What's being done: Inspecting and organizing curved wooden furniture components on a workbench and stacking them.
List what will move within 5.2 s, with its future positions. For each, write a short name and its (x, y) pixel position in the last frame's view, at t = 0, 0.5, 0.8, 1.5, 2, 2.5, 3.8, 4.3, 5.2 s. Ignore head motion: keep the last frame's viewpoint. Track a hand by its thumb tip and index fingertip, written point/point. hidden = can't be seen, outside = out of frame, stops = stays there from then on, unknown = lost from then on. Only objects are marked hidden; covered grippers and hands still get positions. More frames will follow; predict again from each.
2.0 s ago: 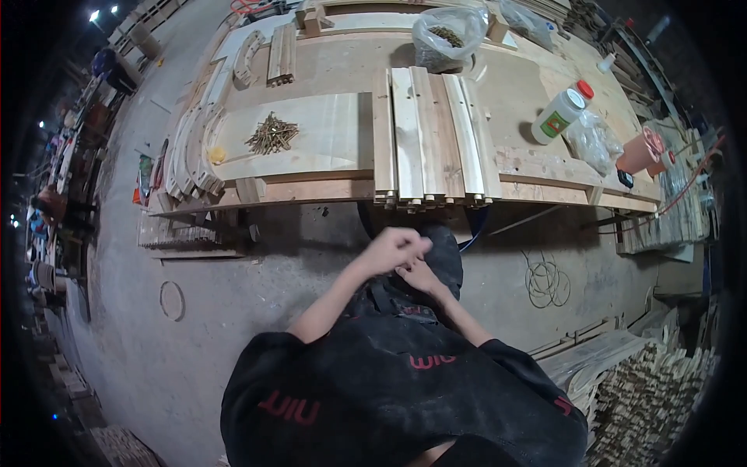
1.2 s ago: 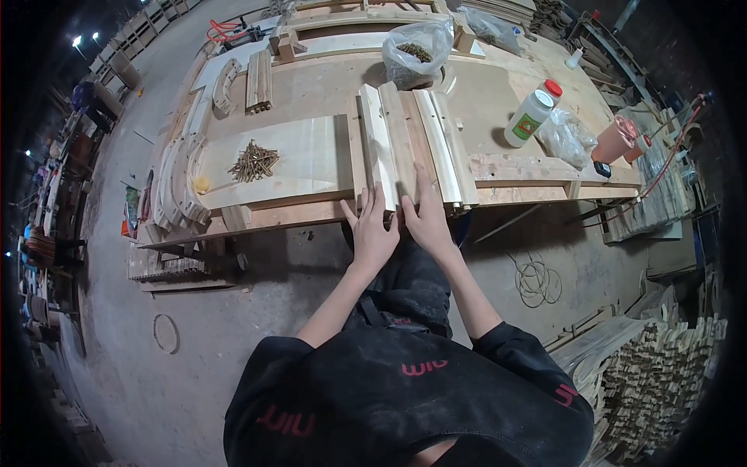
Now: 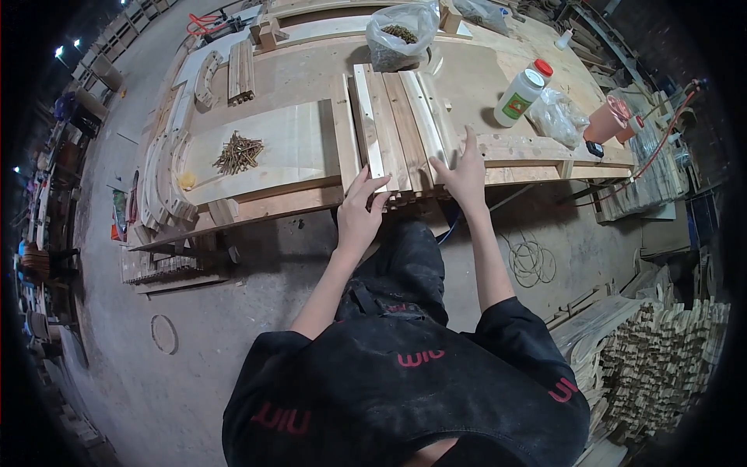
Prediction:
pair of pale drilled wooden slats: (427, 125) (426, 125) (426, 124) (428, 123) (429, 124) (431, 108) (393, 124) (397, 124) (390, 126)
right hand: (432, 157)/(465, 127) (429, 171)/(471, 135) (430, 171)/(470, 132) (441, 157)/(473, 130) (434, 156)/(463, 128) (448, 144)/(472, 122) (397, 167)/(412, 145) stops

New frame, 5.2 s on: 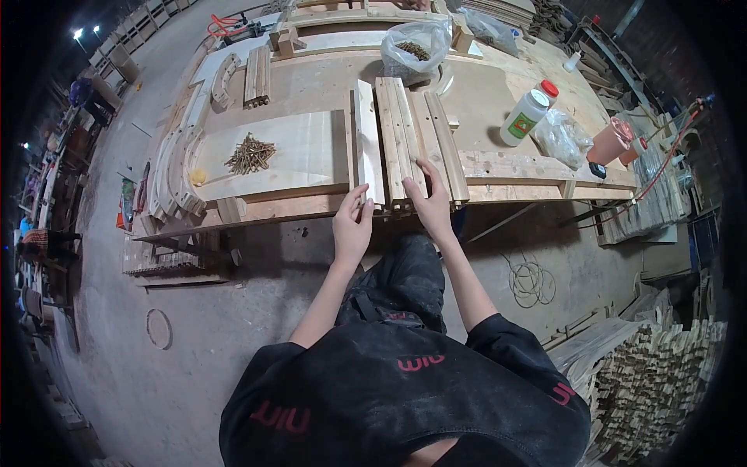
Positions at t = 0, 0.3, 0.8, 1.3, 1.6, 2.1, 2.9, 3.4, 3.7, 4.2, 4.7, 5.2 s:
white wooden slat with a knot: (369, 141) (368, 140) (368, 142) (368, 142) (378, 137) (379, 136) (374, 132) (377, 135) (376, 134) (377, 121) stops
pair of pale drilled wooden slats: (399, 138) (399, 137) (398, 139) (398, 138) (400, 139) (419, 133) (392, 119) stops
left hand: (371, 201)/(367, 186) (371, 201)/(368, 187) (371, 204)/(367, 189) (372, 202)/(367, 187) (384, 205)/(379, 190) (373, 193)/(375, 183) (380, 176)/(362, 155) (386, 205)/(381, 175) (384, 204)/(380, 176) (399, 156)/(400, 142) (425, 174)/(413, 155) (424, 174)/(413, 155)
right hand: (407, 180)/(420, 162) (407, 180)/(420, 162) (407, 181)/(420, 162) (407, 181)/(420, 162) (408, 181)/(420, 162) (440, 174)/(450, 156) (393, 190)/(394, 169) (398, 202)/(414, 171) (398, 206)/(399, 185) (379, 165)/(378, 131) (354, 171)/(356, 161) (352, 168)/(357, 158)

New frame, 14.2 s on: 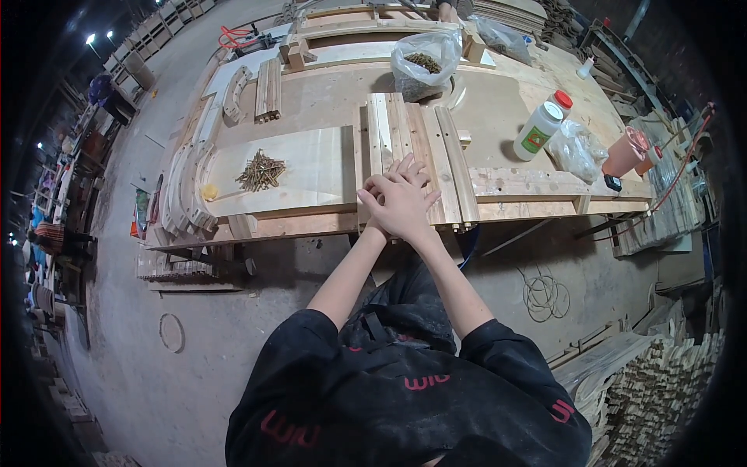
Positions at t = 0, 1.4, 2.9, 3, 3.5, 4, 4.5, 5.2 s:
left hand: (437, 197)/(423, 177) (442, 200)/(433, 171) (431, 181)/(427, 174) stops
right hand: (363, 193)/(373, 188) (368, 192)/(376, 185) (432, 164)/(439, 153) stops

